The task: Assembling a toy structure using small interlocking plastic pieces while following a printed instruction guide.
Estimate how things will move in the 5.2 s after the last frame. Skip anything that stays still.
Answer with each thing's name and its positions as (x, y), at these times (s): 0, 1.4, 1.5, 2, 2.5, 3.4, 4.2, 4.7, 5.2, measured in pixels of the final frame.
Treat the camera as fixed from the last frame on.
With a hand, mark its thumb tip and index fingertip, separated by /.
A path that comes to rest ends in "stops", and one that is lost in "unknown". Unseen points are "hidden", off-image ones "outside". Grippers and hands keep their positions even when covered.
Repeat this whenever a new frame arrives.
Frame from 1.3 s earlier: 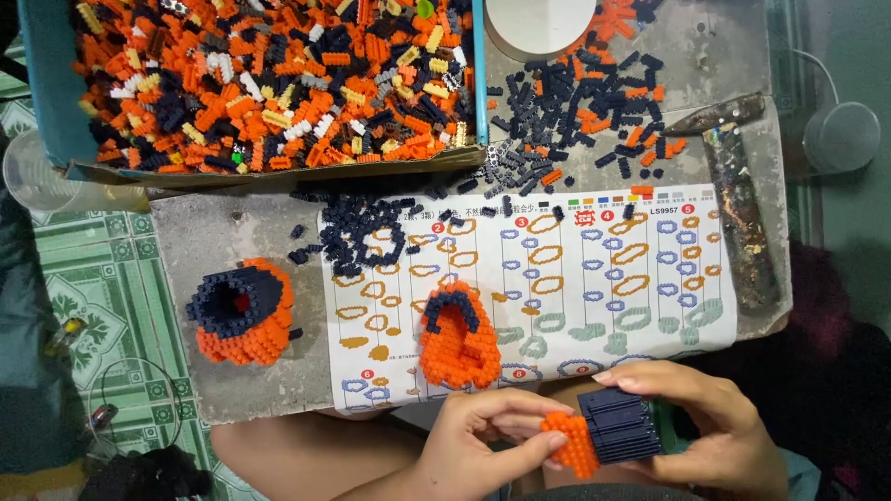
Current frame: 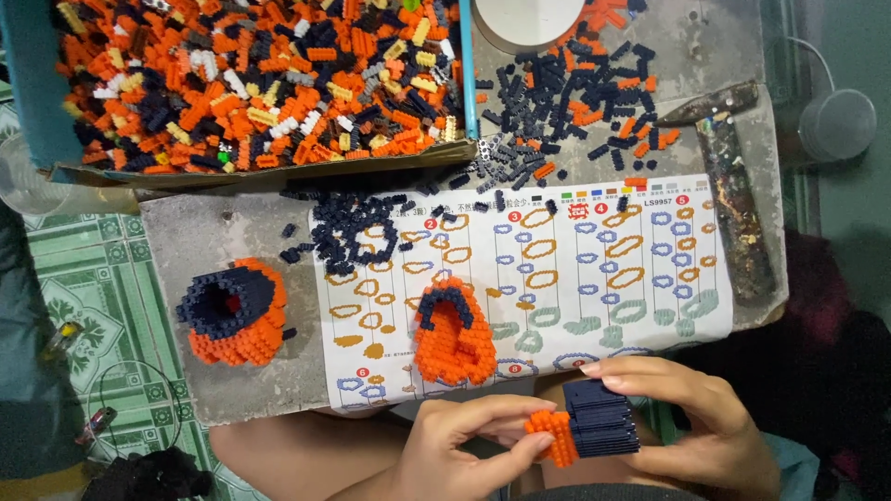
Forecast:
left hand: (540, 447)/(547, 409) (533, 455)/(524, 387) (535, 452)/(525, 389) (533, 444)/(514, 424) (532, 445)/(513, 427) (534, 447)/(517, 435) (544, 443)/(525, 419) (555, 447)/(540, 428) (552, 434)/(548, 412)
right hand: (621, 466)/(610, 388) (604, 469)/(598, 374) (607, 466)/(598, 376) (608, 465)/(600, 382) (609, 469)/(603, 386) (608, 471)/(604, 388) (606, 470)/(599, 379) (602, 462)/(611, 372) (610, 456)/(610, 374)

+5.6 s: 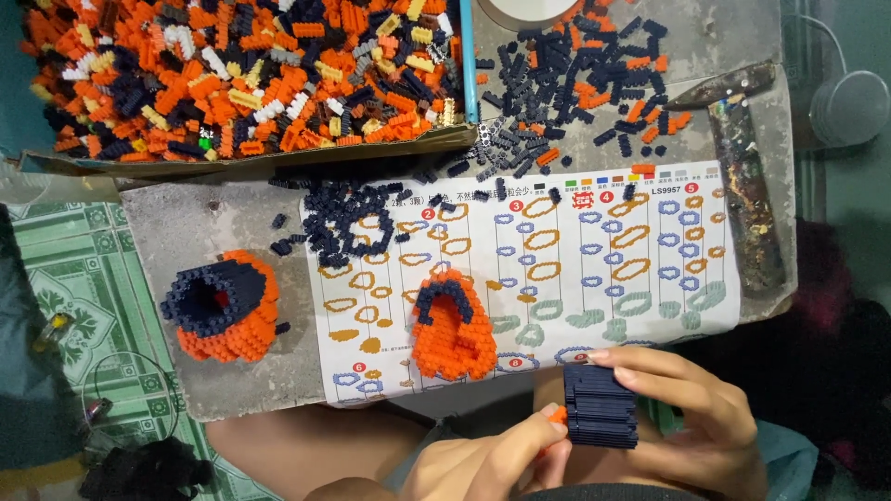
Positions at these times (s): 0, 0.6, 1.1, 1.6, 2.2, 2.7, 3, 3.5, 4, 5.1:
navy blue brick tube: (600, 406) (611, 401) (639, 420) (642, 429) (620, 412) (620, 421) (607, 436) (585, 444) (574, 459) (573, 441)
small flat orange brick panel: (557, 420) (563, 418) (580, 446) (583, 446) (554, 423) (549, 436) (537, 408) (528, 452) (511, 483) (544, 494)
left hand: (554, 431)/(549, 413) (571, 445)/(560, 433) (584, 471)/(564, 437) (557, 475)/(577, 442) (622, 450)/(578, 399) (618, 463)/(582, 411) (583, 460)/(582, 466) outside/(535, 340) outside/(571, 430) (538, 476)/(562, 436)
right hand: (606, 448)/(618, 378) (620, 437)/(648, 393) (647, 479)/(682, 454) (683, 470)/(694, 434) (634, 448)/(675, 422) (630, 458)/(662, 426) (603, 491)/(656, 330) (599, 468)/(579, 440) (559, 484)/(555, 484) (572, 473)/(569, 394)

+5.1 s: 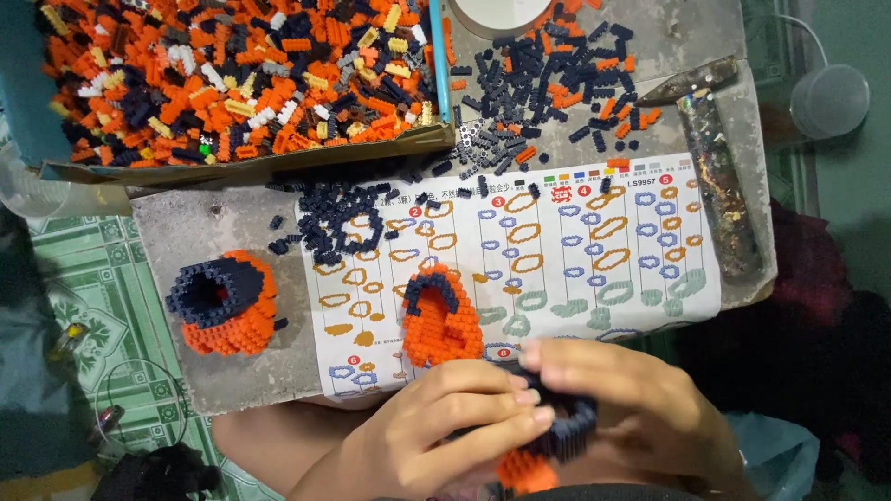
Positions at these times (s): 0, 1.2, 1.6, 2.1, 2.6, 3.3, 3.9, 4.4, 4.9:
navy blue brick tube: (554, 420) (448, 324) (446, 319) (454, 316) (439, 321) (441, 323) (430, 308) (434, 302) (447, 307)
small flat orange brick panel: (526, 470) (450, 358) (457, 357) (469, 353) (460, 354) hidden hidden hidden hidden
left hand: (519, 451)/(541, 413) (457, 390)/(402, 318) (441, 377)/(443, 353) (447, 377)/(445, 348) (444, 364)/(443, 345) (464, 371)/(425, 268) (468, 369)/(419, 268) (467, 362)/(423, 266) (466, 360)/(421, 266)
right hand: (557, 456)/(551, 377) (482, 365)/(453, 287) (481, 359)/(456, 282) (497, 368)/(483, 264) (472, 373)/(465, 265) (479, 354)/(466, 276) (476, 339)/(458, 260) (477, 331)/(462, 252) (489, 339)/(475, 264)

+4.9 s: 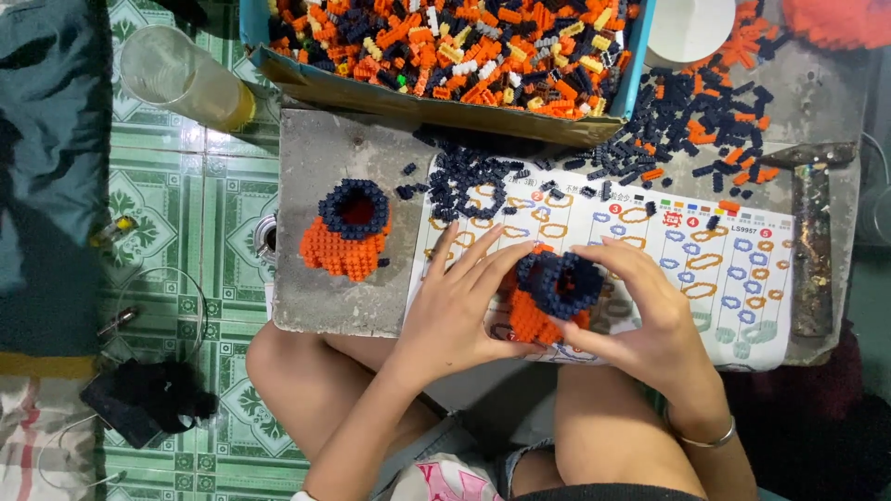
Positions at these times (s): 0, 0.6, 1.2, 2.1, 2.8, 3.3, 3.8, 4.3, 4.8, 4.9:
navy blue brick tube: (565, 284) (566, 284) (571, 285) (570, 281) (570, 281) (562, 275) (592, 282) (608, 309) (600, 308) (597, 302)
left hand: (540, 344)/(528, 246) (539, 346)/(529, 244) (537, 326)/(533, 242) (534, 327)/(537, 252) (541, 315)/(535, 238) (525, 325)/(511, 241) (555, 337)/(529, 250) (572, 366)/(544, 273) (551, 378)/(499, 304) (550, 383)/(502, 318)
right hand: (568, 329)/(583, 255) (569, 326)/(585, 254) (564, 323)/(590, 250) (603, 305)/(621, 248) (667, 269)/(702, 233) (564, 320)/(587, 235) (606, 329)/(620, 248) (619, 357)/(628, 277) (610, 351)/(617, 278) (607, 344)/(613, 273)

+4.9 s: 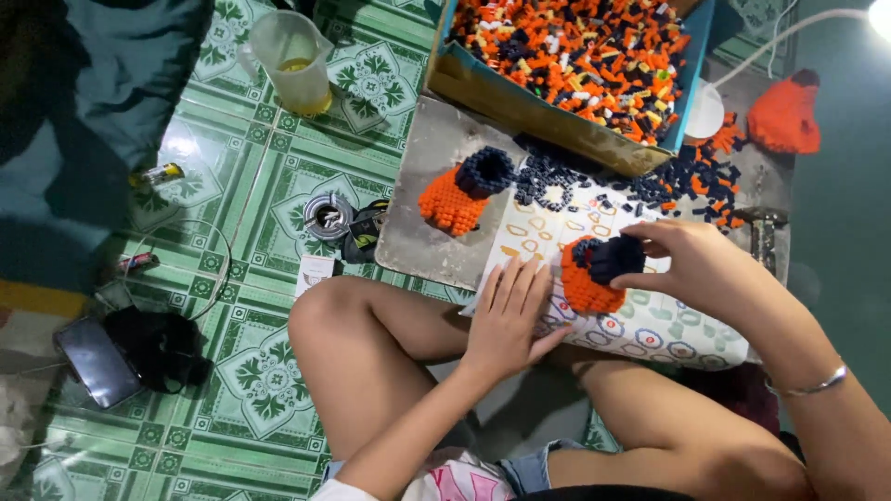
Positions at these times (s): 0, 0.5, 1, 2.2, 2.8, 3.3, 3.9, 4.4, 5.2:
navy blue brick tube: (617, 259) (594, 227) (567, 207) (634, 261) (683, 258) (712, 274) (715, 263) stops
small flat orange brick panel: hidden hidden hidden hidden (653, 286) (700, 302) (707, 288) (696, 283) (693, 282)
left hand: (571, 325)/(542, 265) (525, 386)/(527, 362) (497, 356)/(494, 349) (611, 312)/(608, 227) (606, 309)/(601, 226) (605, 309)/(596, 225) (603, 307)/(597, 225) (598, 311)/(605, 233) (600, 310)/(598, 228)
right hand: (625, 290)/(629, 238) (597, 250)/(598, 210) (563, 236)/(567, 185) (625, 298)/(644, 234) (667, 284)/(696, 224) (734, 289)/(701, 250) (741, 287)/(702, 241) (726, 280)/(694, 250) (723, 276)/(701, 243)

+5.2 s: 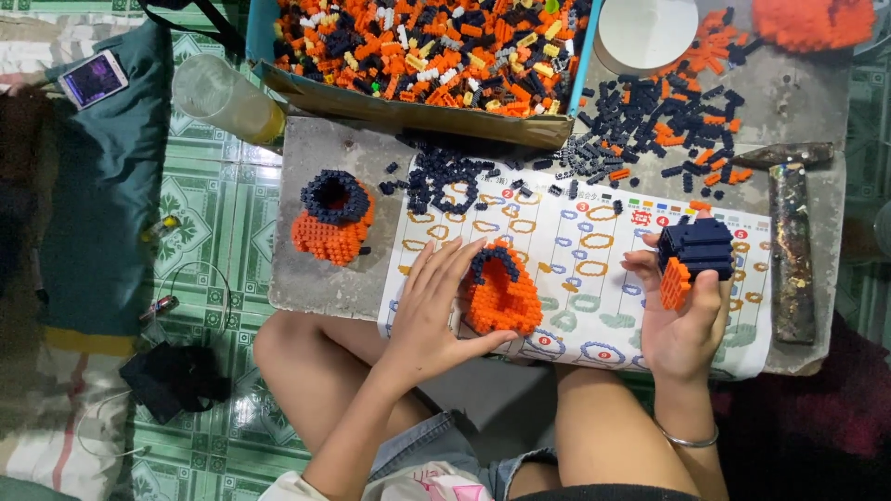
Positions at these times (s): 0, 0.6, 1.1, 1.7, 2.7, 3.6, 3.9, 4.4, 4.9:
navy blue brick tube: (695, 250) (646, 267) (512, 272) (515, 274) (520, 273) (564, 319) (578, 344) (629, 363) hidden
small flat orange brick panel: (674, 284) (609, 298) hidden hidden hidden (513, 327) (532, 361) (490, 330) (511, 333)
left hand: (511, 335)/(482, 244) (518, 336)/(466, 237) (521, 340)/(464, 239) (524, 344)/(462, 238) (521, 343)/(477, 249) (521, 349)/(511, 316) (538, 378)/(533, 352) (489, 354)/(495, 309) (498, 365)/(494, 315)
right hand: (710, 272)/(687, 227) (627, 294)/(674, 229) (513, 314)/(513, 238) (517, 315)/(517, 241) (518, 318)/(524, 241) (535, 355)/(599, 268) (538, 377)/(570, 299) (581, 383)/(639, 312) outside/(529, 478)

